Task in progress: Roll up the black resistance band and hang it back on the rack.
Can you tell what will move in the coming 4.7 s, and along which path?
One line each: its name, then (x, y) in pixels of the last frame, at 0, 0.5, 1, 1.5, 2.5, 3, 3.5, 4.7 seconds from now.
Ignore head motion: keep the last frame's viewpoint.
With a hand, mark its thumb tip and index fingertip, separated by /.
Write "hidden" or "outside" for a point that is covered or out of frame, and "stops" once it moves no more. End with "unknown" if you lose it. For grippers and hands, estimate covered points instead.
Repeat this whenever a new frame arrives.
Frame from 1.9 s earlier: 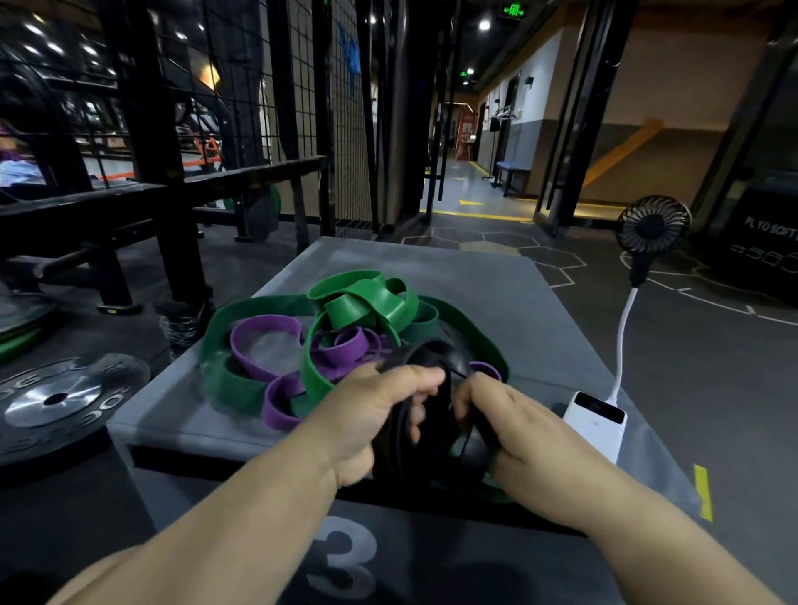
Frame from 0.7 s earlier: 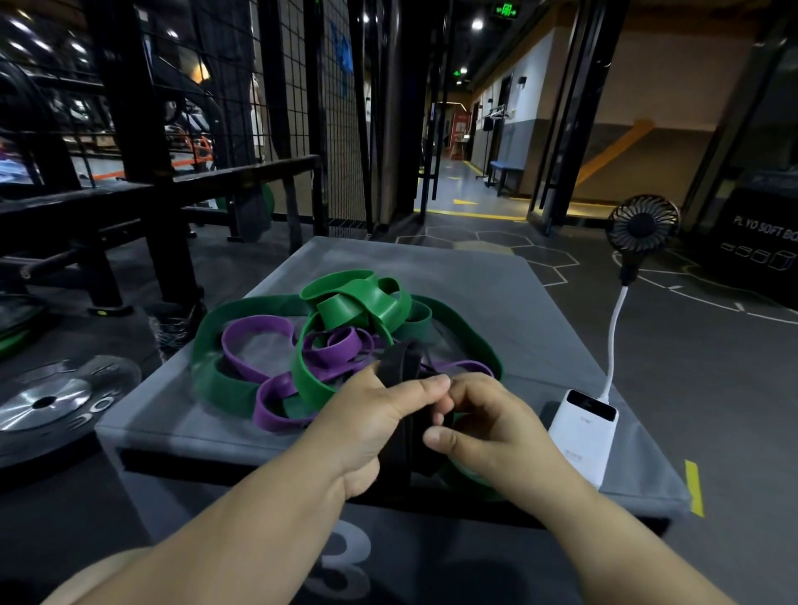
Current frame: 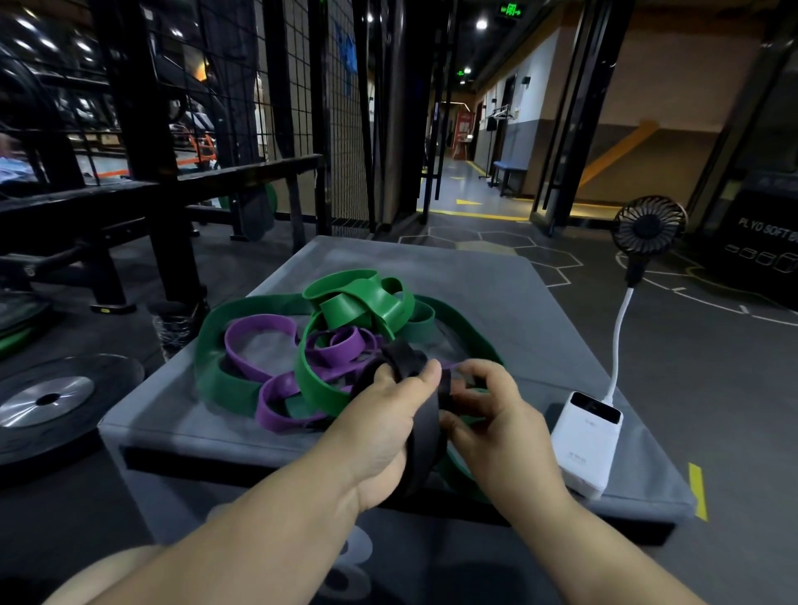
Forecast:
black resistance band: (418, 418) (426, 421) (428, 440) (456, 435) (476, 444) (481, 439) (468, 427) (385, 391)
left hand: (444, 358)/(429, 360) (422, 346)/(429, 359) (435, 350)/(437, 371) (452, 385)/(477, 425) (444, 387)/(448, 370) (465, 413)/(479, 399) (454, 410)/(458, 388) (314, 367)/(341, 362)
right hand: (436, 417)/(450, 386) (439, 403)/(438, 382) (453, 406)/(430, 406) (453, 422)/(446, 402) (499, 414)/(490, 406) (498, 397)/(507, 411) (481, 385)/(507, 408) (400, 329)/(416, 343)

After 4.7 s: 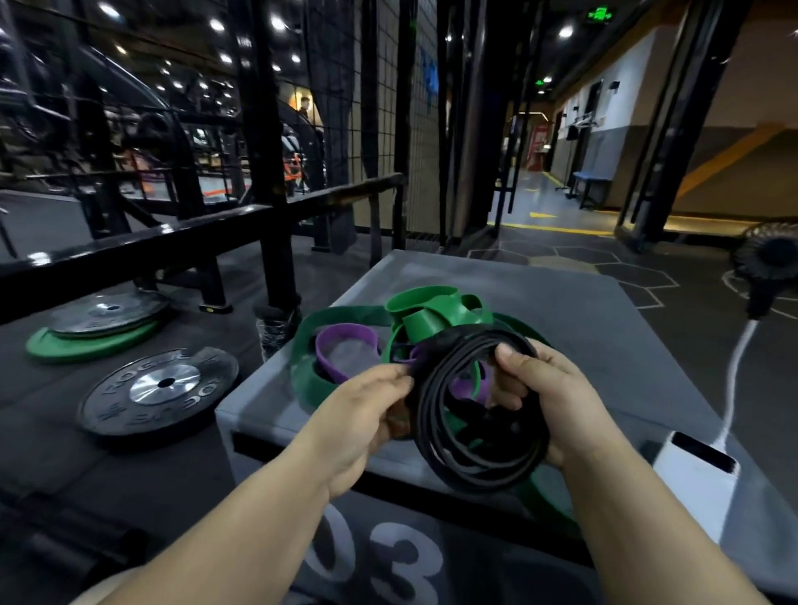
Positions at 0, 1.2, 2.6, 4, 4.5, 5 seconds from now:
black resistance band: (478, 412) (462, 418) hidden hidden hidden hidden
left hand: (409, 381)/(434, 379) (421, 388)/(419, 369) unknown
right hand: (496, 352)/(511, 368) (463, 348)/(478, 374) unknown

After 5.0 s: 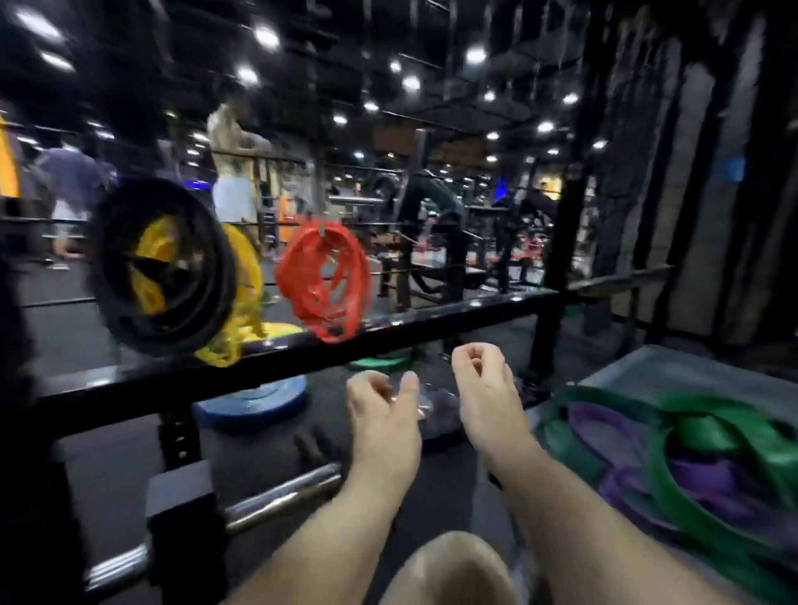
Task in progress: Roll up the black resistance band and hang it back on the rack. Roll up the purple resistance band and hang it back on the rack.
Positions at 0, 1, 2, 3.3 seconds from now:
purple resistance band: (648, 474) (648, 474) (740, 501) outside
green resistance band: (704, 455) (737, 455) (760, 467) outside
left hand: (405, 370)/(384, 377) (689, 452)/(672, 441) (746, 514)/(728, 489) (791, 503)/(783, 511)
right hand: (457, 348)/(453, 357) (718, 495)/(756, 505) outside outside

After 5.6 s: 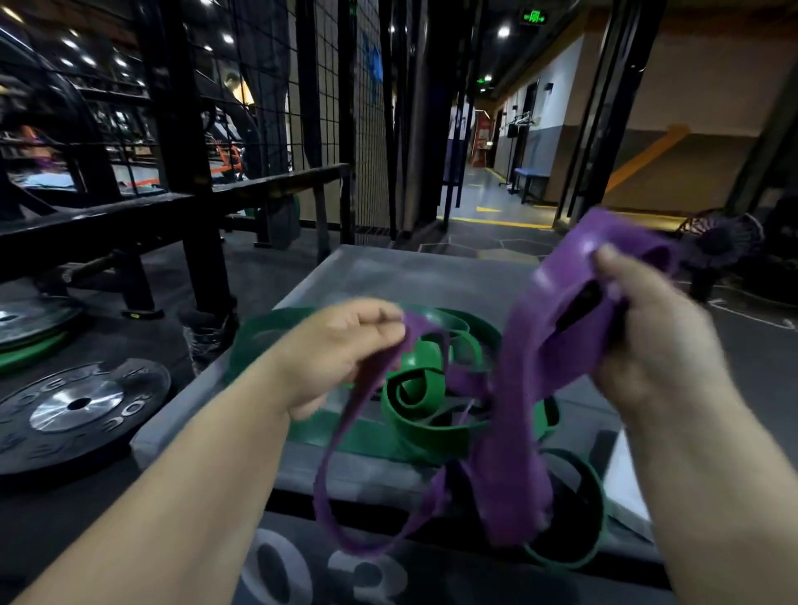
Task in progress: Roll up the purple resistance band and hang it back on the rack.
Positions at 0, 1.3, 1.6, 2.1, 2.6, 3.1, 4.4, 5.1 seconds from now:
purple resistance band: (517, 393) (423, 476) (450, 484) (514, 422) (498, 441) (457, 478) (428, 457) (464, 407)
left hand: (405, 334)/(420, 331) (388, 336)/(394, 347) (398, 324)/(415, 338) (462, 474)/(464, 469) (432, 416)/(428, 372) (411, 391)/(391, 350) (437, 379)/(437, 367) (430, 330)/(453, 364)
right hand: (593, 255)/(597, 251) (451, 331)/(475, 351) (464, 380)/(468, 406) (565, 253)/(545, 263) (498, 307)/(511, 285) (417, 376)/(425, 395) (466, 333)/(382, 434) (484, 322)/(420, 412)

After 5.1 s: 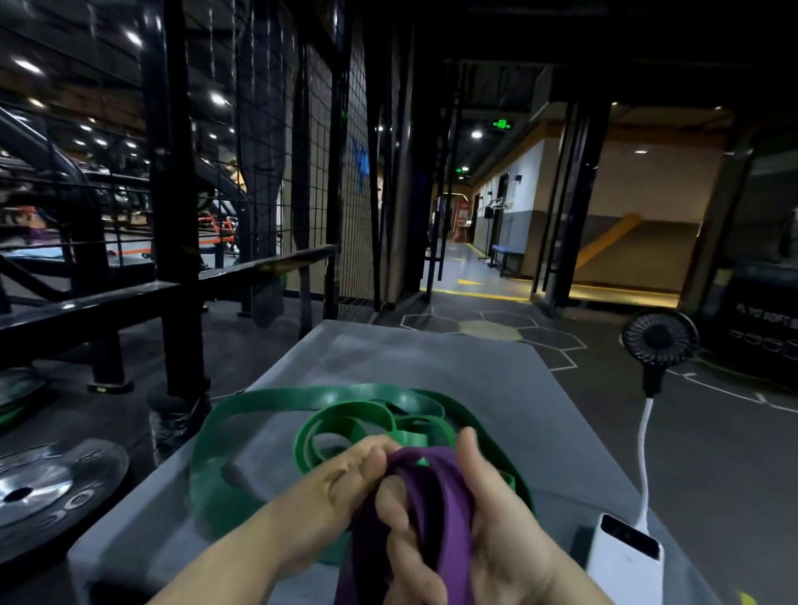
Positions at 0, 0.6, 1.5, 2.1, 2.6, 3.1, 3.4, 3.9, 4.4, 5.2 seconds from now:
purple resistance band: (424, 518) (430, 520) (488, 483) (464, 524) (405, 563) (427, 571) (378, 568) (377, 566) (366, 562) (413, 529)
left hand: (394, 433)/(418, 466) (389, 427)/(407, 451) (425, 530)/(424, 536) (407, 501)/(424, 482) (388, 430)/(372, 466) (361, 478)/(362, 467) (328, 420)/(345, 446) (365, 432)/(385, 474) (334, 511)/(392, 470) (399, 472)/(438, 483)
right hand: (441, 430)/(378, 525) (417, 489)/(387, 481) (525, 385)/(518, 323) (456, 420)/(451, 369) (361, 496)/(354, 481) (396, 461)/(395, 479) (371, 552)/(360, 573) (386, 490)/(321, 523) (370, 475)/(347, 518) (413, 442)/(358, 401)

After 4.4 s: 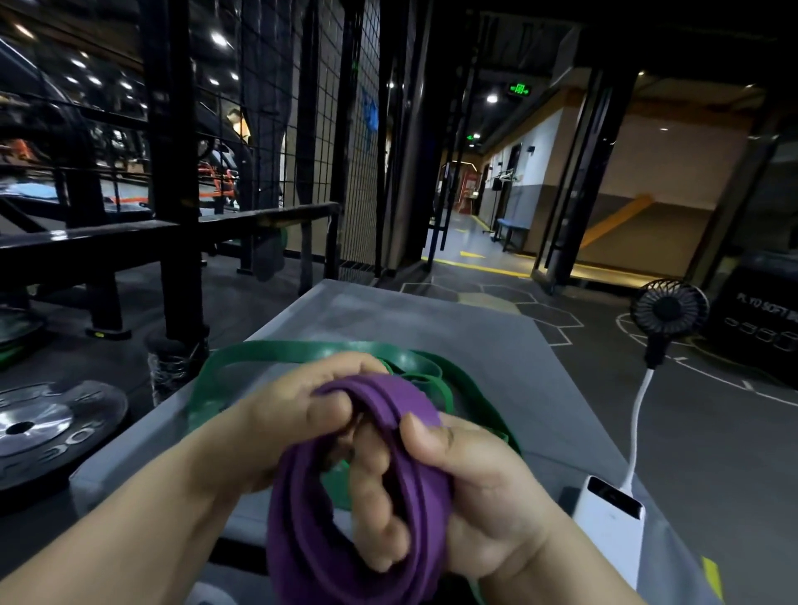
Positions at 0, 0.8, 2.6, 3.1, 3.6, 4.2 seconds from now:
purple resistance band: (368, 493) (413, 469) (522, 406) (449, 474) (425, 472) (450, 455)
left hand: (339, 438)/(394, 412) (401, 416)/(440, 428) (379, 450)/(388, 456) (391, 444)/(427, 423) (389, 436)/(398, 427) (411, 440)/(415, 421)
right hand: (375, 411)/(349, 451) (418, 385)/(364, 342) (723, 284)/(710, 252) (436, 367)/(435, 324) (378, 445)/(388, 430) (443, 352)/(432, 400)

